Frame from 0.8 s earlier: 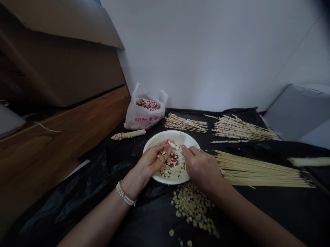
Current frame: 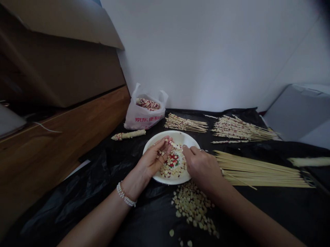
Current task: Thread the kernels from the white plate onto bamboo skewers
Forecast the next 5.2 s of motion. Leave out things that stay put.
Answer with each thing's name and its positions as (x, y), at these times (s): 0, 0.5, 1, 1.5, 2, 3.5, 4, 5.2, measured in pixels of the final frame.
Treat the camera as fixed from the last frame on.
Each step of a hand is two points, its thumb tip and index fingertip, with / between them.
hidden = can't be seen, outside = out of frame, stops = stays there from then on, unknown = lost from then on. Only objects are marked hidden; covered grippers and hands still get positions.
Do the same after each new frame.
bamboo skewer loaded with kernels: (179, 147) (178, 147) (179, 147) (179, 148) (178, 149) (190, 137) (199, 116) hidden
handful of corn kernels: (162, 152) (162, 152) (163, 152) (163, 153) (166, 155) (156, 149) (159, 152) (161, 152)
left hand: (166, 142)/(166, 137) (165, 141)/(165, 136) (166, 143)/(166, 138) (166, 142)/(166, 138) (170, 143)/(172, 140) (160, 138)/(160, 134) (164, 143)/(164, 136) (165, 155)/(167, 138)
right hand: (188, 156)/(183, 148) (188, 157)/(183, 148) (188, 157)/(183, 148) (187, 157)/(182, 148) (185, 156)/(181, 148) (207, 144)/(205, 153) (205, 125)/(206, 120) (231, 158)/(232, 163)

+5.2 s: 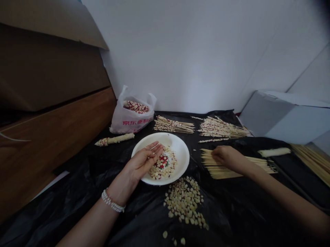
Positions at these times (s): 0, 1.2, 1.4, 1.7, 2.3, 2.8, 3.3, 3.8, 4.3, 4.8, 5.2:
thin bamboo skewer: hidden (213, 144) (203, 149) (166, 139) (164, 144) (164, 144) (164, 144) (164, 145) (165, 144) stops
left hand: (156, 157)/(156, 141) (158, 148)/(160, 143) (158, 148)/(159, 142) (156, 146)/(158, 142) (157, 146)/(158, 141) (157, 145)/(158, 142) (156, 146)/(156, 141) (156, 144)/(158, 140) (155, 144)/(156, 141) (155, 145)/(155, 142) (150, 141)/(153, 138)
right hand: (216, 155)/(217, 160) (182, 134)/(179, 134) (172, 142)/(166, 138) (176, 145)/(167, 140) (174, 151)/(168, 147) (174, 152)/(168, 149) (174, 152)/(167, 145) (172, 154)/(166, 146) (174, 151)/(172, 152) stops

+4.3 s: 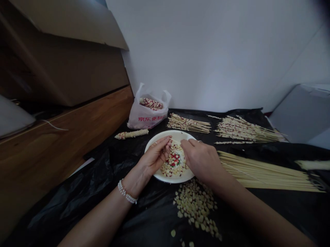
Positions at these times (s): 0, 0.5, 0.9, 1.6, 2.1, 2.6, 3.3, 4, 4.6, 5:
left hand: (168, 140)/(169, 137) (168, 141)/(168, 138) (163, 136)/(166, 134) (173, 142)/(173, 140) (169, 152)/(172, 138) (170, 143)/(173, 139) (168, 142)/(169, 137) (168, 142)/(169, 136) stops

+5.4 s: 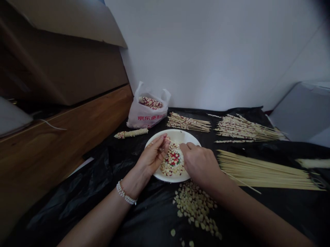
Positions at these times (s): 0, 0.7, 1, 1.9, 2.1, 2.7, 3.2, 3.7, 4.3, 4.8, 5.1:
handful of corn kernels: (160, 150) (160, 150) (166, 154) (163, 153) (162, 152) (160, 150) stops
left hand: (164, 139)/(165, 135) (166, 139)/(166, 135) (175, 144)/(176, 142) (169, 143)/(172, 139) (168, 142)/(170, 140) (164, 140)/(166, 135) stops

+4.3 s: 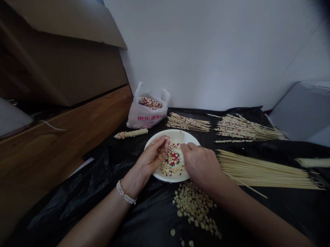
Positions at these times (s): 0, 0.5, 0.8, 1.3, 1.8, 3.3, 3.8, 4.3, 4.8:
handful of corn kernels: (159, 151) (160, 151) (160, 151) (160, 151) (165, 154) (162, 153) stops
left hand: (164, 140)/(164, 136) (165, 139)/(165, 136) (166, 141)/(166, 137) (166, 140)/(167, 137) (174, 144)/(174, 142) (171, 148)/(172, 140) (169, 144)/(172, 141) (168, 143)/(170, 136) (168, 143)/(170, 137)

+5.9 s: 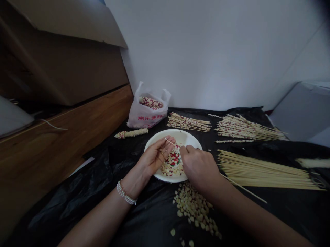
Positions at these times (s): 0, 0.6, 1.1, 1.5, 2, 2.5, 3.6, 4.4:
left hand: (166, 141)/(169, 137) (167, 141)/(169, 137) (166, 141)/(168, 137) (165, 141)/(168, 137) (167, 140)/(170, 137) (166, 141)/(168, 137) (172, 147)/(174, 140) (168, 144)/(171, 140)

